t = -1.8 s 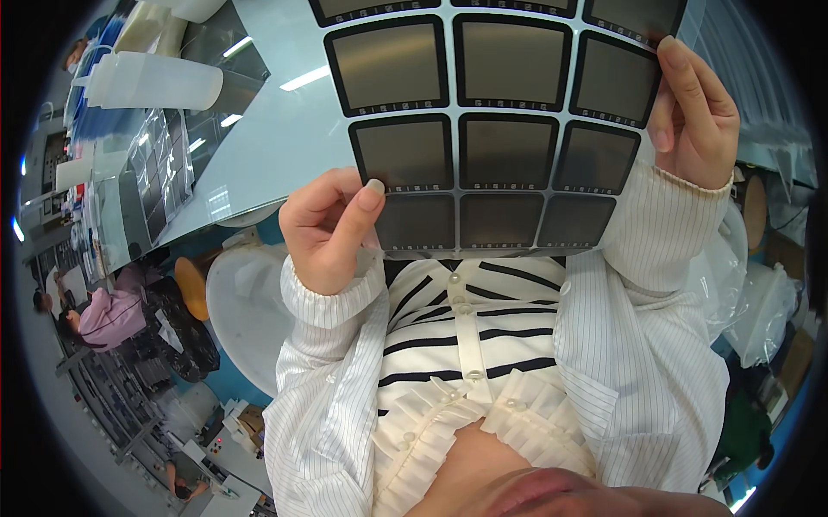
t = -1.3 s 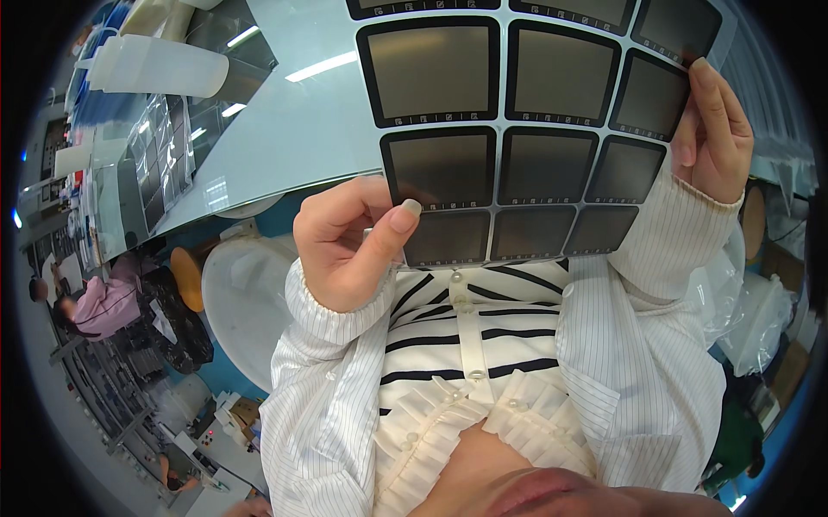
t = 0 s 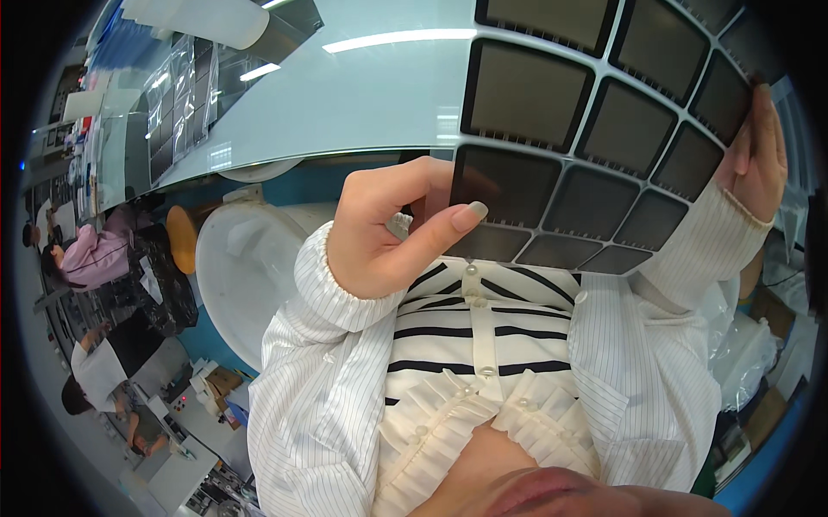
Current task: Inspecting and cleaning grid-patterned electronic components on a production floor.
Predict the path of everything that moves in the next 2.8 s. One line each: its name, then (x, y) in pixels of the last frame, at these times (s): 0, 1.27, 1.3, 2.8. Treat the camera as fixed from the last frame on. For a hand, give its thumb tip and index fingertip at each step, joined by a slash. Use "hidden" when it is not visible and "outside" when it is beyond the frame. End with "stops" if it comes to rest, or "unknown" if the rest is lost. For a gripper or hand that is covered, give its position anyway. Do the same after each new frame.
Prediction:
clear film sheet with a grid of black panels: (626, 129) (627, 55) (626, 55) (608, 66)
left hand: (468, 213)/(475, 195) (439, 166)/(433, 160) (441, 166)/(434, 162) (464, 191)/(461, 180)

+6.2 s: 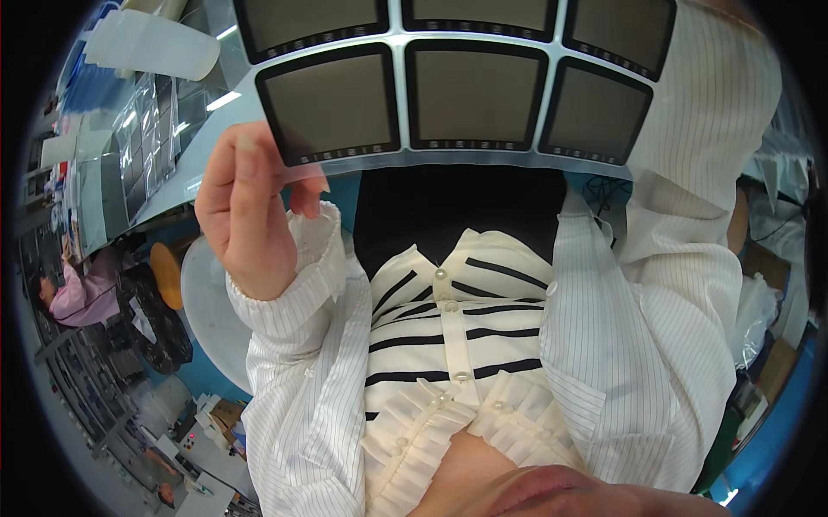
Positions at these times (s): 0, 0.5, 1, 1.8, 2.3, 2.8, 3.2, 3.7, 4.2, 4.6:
clear film sheet with a grid of black panels: (479, 16) (442, 9) (482, 7) outside outside (470, 25) (465, 33) (443, 32) (440, 34) (444, 42)
left hand: (240, 147)/(292, 142) (262, 138)/(289, 156) (309, 180)/(345, 145) (374, 171)/(385, 183) (338, 148)/(375, 191) (336, 161)/(346, 226) (355, 164)/(355, 220) (352, 152)/(367, 192) (333, 166)/(367, 197) (337, 186)/(361, 219)

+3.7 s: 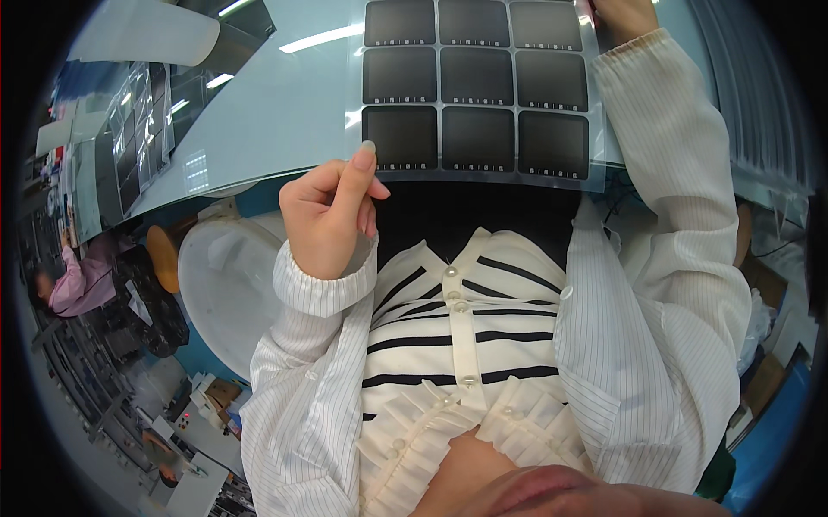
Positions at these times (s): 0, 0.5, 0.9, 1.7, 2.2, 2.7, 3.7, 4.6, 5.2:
clear film sheet with a grid of black panels: (474, 23) (473, 26) (476, 34) (476, 52) (475, 26) (471, 26) (442, 124) stops
crumpled white wiping cloth: hidden hidden hidden hidden outside (587, 3) (444, 98) (375, 131) (406, 98)
left hand: (367, 152)/(381, 195) (345, 166)/(380, 199) (348, 188)/(372, 222) (379, 229)/(387, 238) (375, 169)/(394, 200) (356, 130)/(396, 195) (342, 122)/(389, 170) (329, 117)/(403, 160) (338, 113)/(407, 154)
right hand: outside outside outside outside outside outside (478, 85)/(466, 54) (405, 86)/(406, 59) (437, 88)/(417, 68)

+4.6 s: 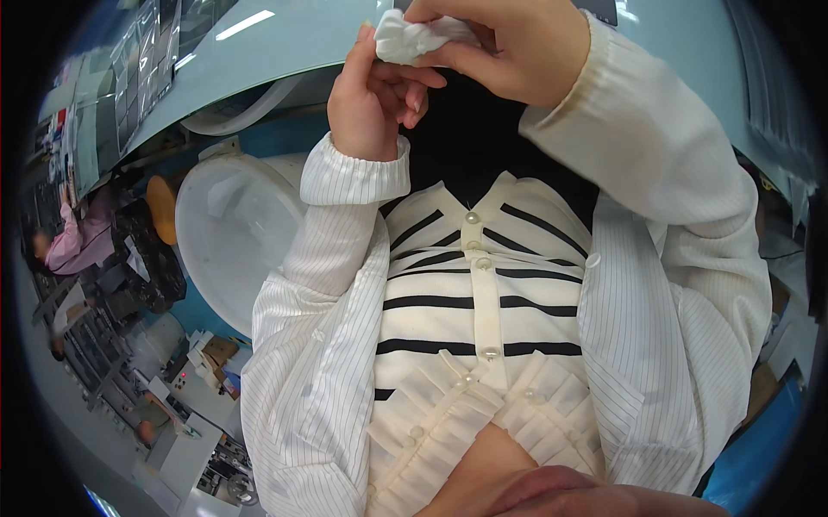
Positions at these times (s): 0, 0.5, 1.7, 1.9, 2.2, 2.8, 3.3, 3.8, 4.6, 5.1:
crumpled white wiping cloth: (417, 37) (457, 6) (459, 20) (450, 12) (436, 2) outside outside (591, 7) (570, 17) (540, 31)
left hand: (362, 29)/(440, 80) (372, 24)/(444, 76) (370, 23)/(463, 76) (374, 17)/(466, 72) (374, 18)/(463, 72) (361, 31)/(448, 88) (366, 22)/(449, 77) (368, 21)/(447, 81) (352, 23)/(435, 76) (351, 26)/(435, 82)
right hand: outside (492, 1)/outside (491, 11)/outside outside outside outside outside outside/(616, 2) (580, 12)/(607, 29) (582, 51)/(572, 25)

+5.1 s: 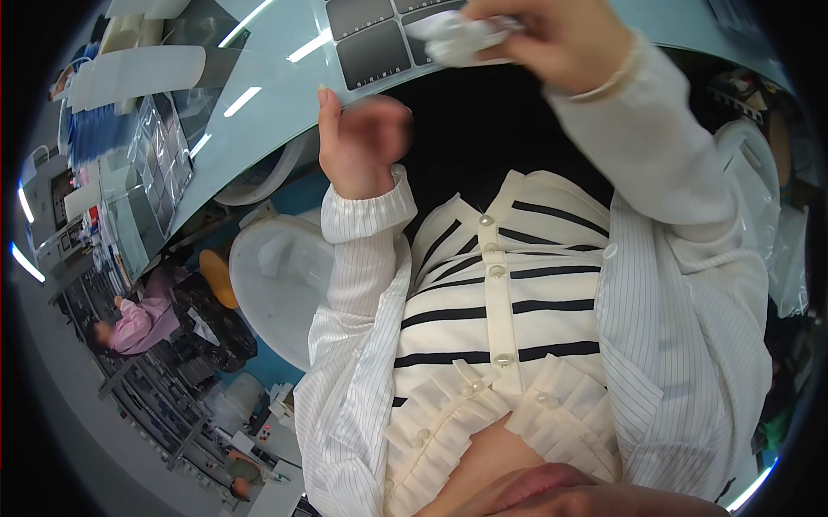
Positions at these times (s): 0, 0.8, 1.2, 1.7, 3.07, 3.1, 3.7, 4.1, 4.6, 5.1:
crumpled white wiping cloth: (458, 37) outside outside outside outside outside outside outside outside outside
left hand: (314, 95)/(401, 117) (325, 102)/(421, 129) (346, 130)/(442, 159) (360, 167)/(460, 201) (381, 172)/(474, 169) (380, 170)/(473, 168) (373, 160)/(479, 180) (379, 174)/(484, 183) unknown
right hand: (505, 36)/(482, 17) (588, 19)/outside outside outside outside outside outside outside outside outside

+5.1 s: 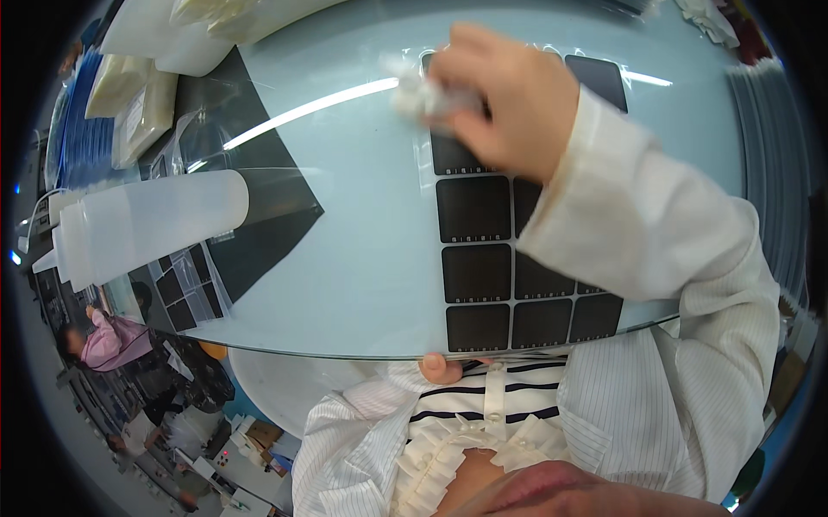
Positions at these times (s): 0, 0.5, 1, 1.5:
crumpled white wiping cloth: (420, 97) (567, 43) (611, 49) (673, 62)
left hand: (414, 327)/(468, 342) (423, 340)/(475, 352) (415, 329)/(480, 327) (398, 305)/(462, 317)
right hand: (450, 103)/(453, 82) (574, 82)/(575, 73) (612, 81)/(621, 79) (668, 62)/(677, 57)

